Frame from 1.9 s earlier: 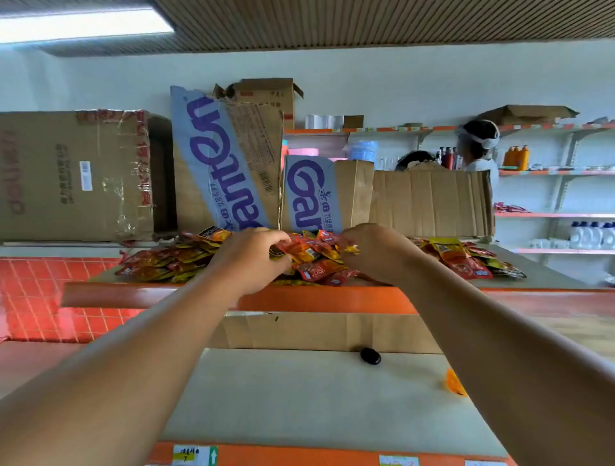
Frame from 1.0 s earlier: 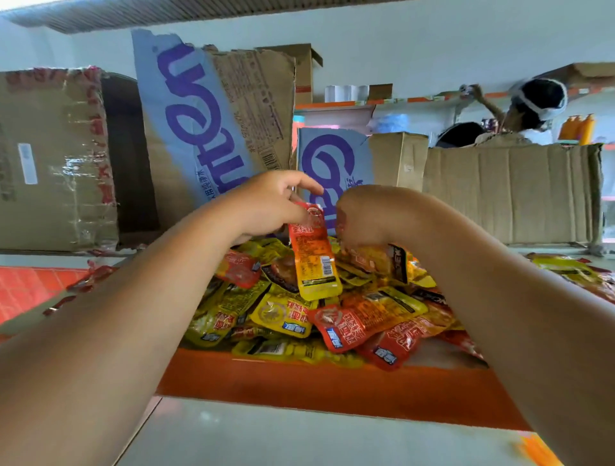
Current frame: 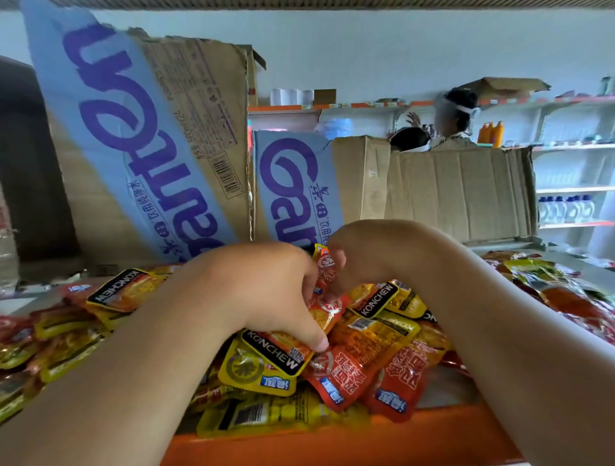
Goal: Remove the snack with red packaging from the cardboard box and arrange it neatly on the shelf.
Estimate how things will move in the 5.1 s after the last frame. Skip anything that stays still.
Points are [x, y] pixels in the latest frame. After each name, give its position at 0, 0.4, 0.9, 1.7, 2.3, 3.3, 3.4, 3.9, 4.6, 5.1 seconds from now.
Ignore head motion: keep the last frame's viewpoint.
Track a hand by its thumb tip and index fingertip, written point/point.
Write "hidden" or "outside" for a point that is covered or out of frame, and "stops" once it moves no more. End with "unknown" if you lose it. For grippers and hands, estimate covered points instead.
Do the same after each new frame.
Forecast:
red snack packet: [293, 338] [306, 302] [312, 259] outside hidden outside outside outside outside outside
red snack packet: [357, 290] [357, 285] [336, 223] [22, 241] outside outside outside outside outside outside
left hand: [332, 347]/[307, 302] [296, 320]/[302, 287] [316, 285]/[313, 251] outside unknown
right hand: [322, 300]/[343, 271] [350, 312]/[335, 267] [347, 249]/[347, 227] [34, 310]/[48, 260] outside outside outside outside outside outside

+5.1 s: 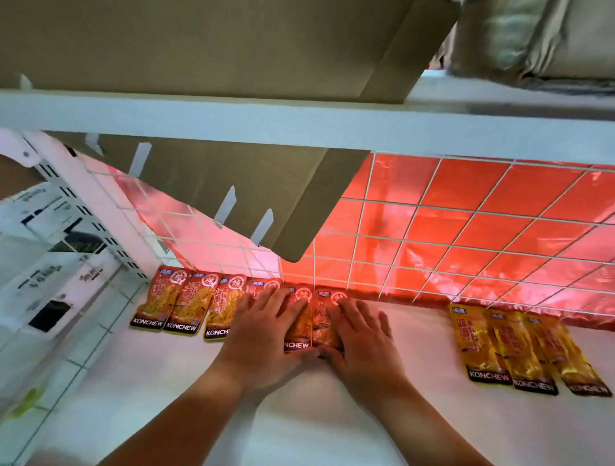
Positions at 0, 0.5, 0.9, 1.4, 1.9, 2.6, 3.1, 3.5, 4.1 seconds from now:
red snack packet: [300, 319] [299, 319] [297, 320] [296, 318] [292, 297] stops
left hand: [320, 345]/[301, 303] [315, 341]/[304, 294] [312, 338]/[304, 292] [307, 334]/[299, 291] [228, 324]/[226, 295] [221, 321]/[231, 293] [220, 318]/[233, 294] [218, 317]/[233, 293] [258, 324]/[264, 293]
right hand: [320, 342]/[329, 301] [317, 335]/[327, 300] [316, 333]/[326, 300] [314, 334]/[326, 297] [243, 322]/[253, 285] [242, 309]/[252, 279] [241, 317]/[256, 283] [243, 313]/[258, 282] [264, 325]/[290, 292]

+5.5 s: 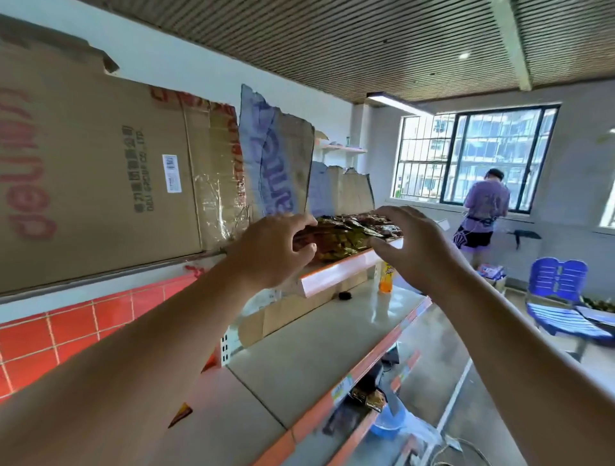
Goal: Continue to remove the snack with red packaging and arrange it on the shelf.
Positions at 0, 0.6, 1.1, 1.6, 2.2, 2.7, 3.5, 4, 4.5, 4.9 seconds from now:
red snack packet: hidden hidden [288, 252] [280, 253] [284, 249] [290, 262] [275, 260] [274, 232] [208, 246] outside
red snack packet: hidden hidden [293, 231] [290, 226] [298, 217] [298, 214] [292, 243] [293, 214] [246, 226] [87, 337]
left hand: [315, 244]/[316, 222] [305, 230]/[304, 220] [285, 238]/[285, 240] [282, 262]/[285, 245] [277, 235]/[293, 244] [301, 252]/[280, 252] [283, 260]/[273, 252] [278, 245]/[275, 230] [218, 261]/[208, 245] outside
right hand: [372, 240]/[375, 211] [331, 226]/[327, 211] [302, 238]/[295, 234] [294, 219]/[296, 220] [300, 202]/[293, 191] [293, 229]/[293, 201] [298, 252]/[287, 238] [294, 226]/[290, 212] [244, 239]/[249, 228] [79, 357]/[103, 336]

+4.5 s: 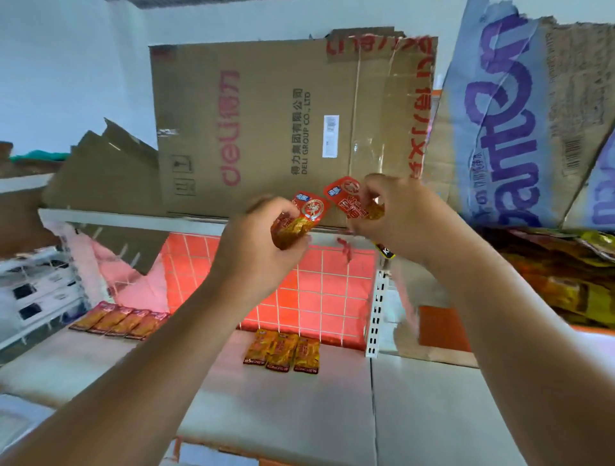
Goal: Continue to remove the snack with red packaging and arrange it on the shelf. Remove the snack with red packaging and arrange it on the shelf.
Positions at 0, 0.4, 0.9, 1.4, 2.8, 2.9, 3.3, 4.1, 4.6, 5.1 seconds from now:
red snack packet: [298, 219] [118, 271] [124, 313] [178, 323] [187, 317] [187, 317] [185, 315] [172, 309] [172, 309] hidden
red snack packet: [357, 206] [194, 263] [192, 325] [209, 340] [220, 337] [221, 337] [220, 336] [212, 332] hidden hidden
left hand: [306, 239]/[298, 217] [142, 282]/[134, 267] [149, 324]/[145, 316] [187, 341]/[187, 337] [199, 341]/[204, 330] [200, 339]/[205, 330] [200, 339]/[206, 329] [198, 339]/[205, 326] [209, 301]/[223, 284] [258, 264]/[281, 235]
right hand: [347, 222]/[363, 210] [186, 274]/[203, 267] [175, 325]/[199, 314] [190, 342]/[210, 334] [207, 345]/[219, 339] [208, 346]/[219, 341] [208, 346]/[218, 338] [200, 340]/[216, 326] [212, 296]/[224, 281] [257, 253]/[275, 218]

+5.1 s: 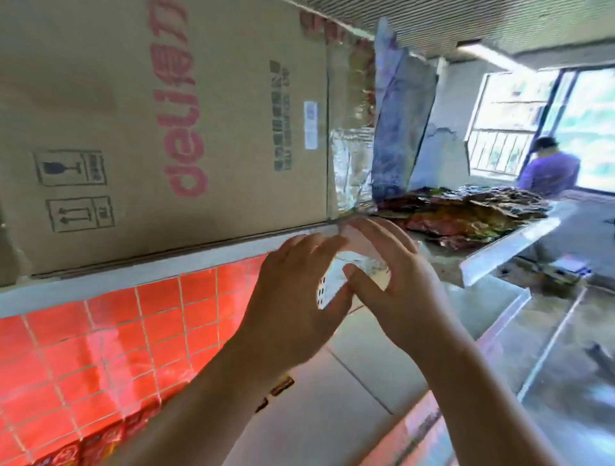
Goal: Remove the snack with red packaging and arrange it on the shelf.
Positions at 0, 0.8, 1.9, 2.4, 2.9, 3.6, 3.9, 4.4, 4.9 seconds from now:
red snack packet: hidden hidden [452, 231] [454, 223] [432, 241] [422, 236] [414, 234] [427, 221] [303, 342]
red snack packet: hidden hidden [459, 225] [456, 200] [461, 218] [452, 223] [457, 209] [468, 194] [366, 282]
left hand: [349, 280]/[343, 239] [527, 238]/[506, 202] [462, 235]/[468, 231] [433, 208]/[442, 206] [425, 224]/[424, 212] [432, 233]/[418, 222] [425, 241]/[409, 226] [436, 243]/[426, 210] [324, 361]/[297, 317]
right hand: [347, 267]/[348, 221] [561, 237]/[559, 196] [462, 232]/[437, 220] [457, 193]/[453, 191] [463, 227]/[472, 223] [458, 234]/[453, 222] [458, 221]/[455, 208] [470, 210]/[468, 193] [367, 305]/[366, 278]

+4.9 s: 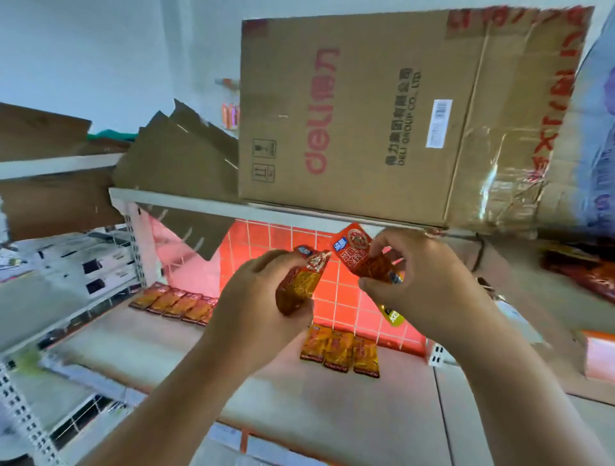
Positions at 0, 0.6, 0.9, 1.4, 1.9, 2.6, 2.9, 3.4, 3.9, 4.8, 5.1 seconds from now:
red snack packet: [301, 281] [269, 347] [263, 366] [247, 361] [246, 362] [248, 360] [247, 360] [248, 361] [240, 355] [144, 295] [147, 295]
red snack packet: [367, 264] [302, 339] [292, 357] [276, 352] [247, 371] [280, 321] [280, 323] [279, 323] [273, 314] [239, 309] [239, 309]
left hand: [310, 304]/[307, 263] [273, 360]/[272, 342] [268, 377]/[270, 360] [243, 376]/[252, 354] [242, 375]/[251, 356] [238, 372]/[246, 358] [238, 373]/[246, 360] [240, 376]/[245, 361] [234, 369]/[239, 354] [147, 305]/[144, 297] [149, 304]/[146, 297]
right hand: [359, 283]/[369, 261] [300, 354]/[307, 339] [287, 378]/[294, 364] [279, 367]/[285, 373] [246, 399]/[267, 384] [282, 338]/[296, 333] [279, 330]/[296, 327] [279, 331]/[297, 325] [267, 322]/[279, 323] [145, 321]/[152, 317] [146, 323]/[157, 314]

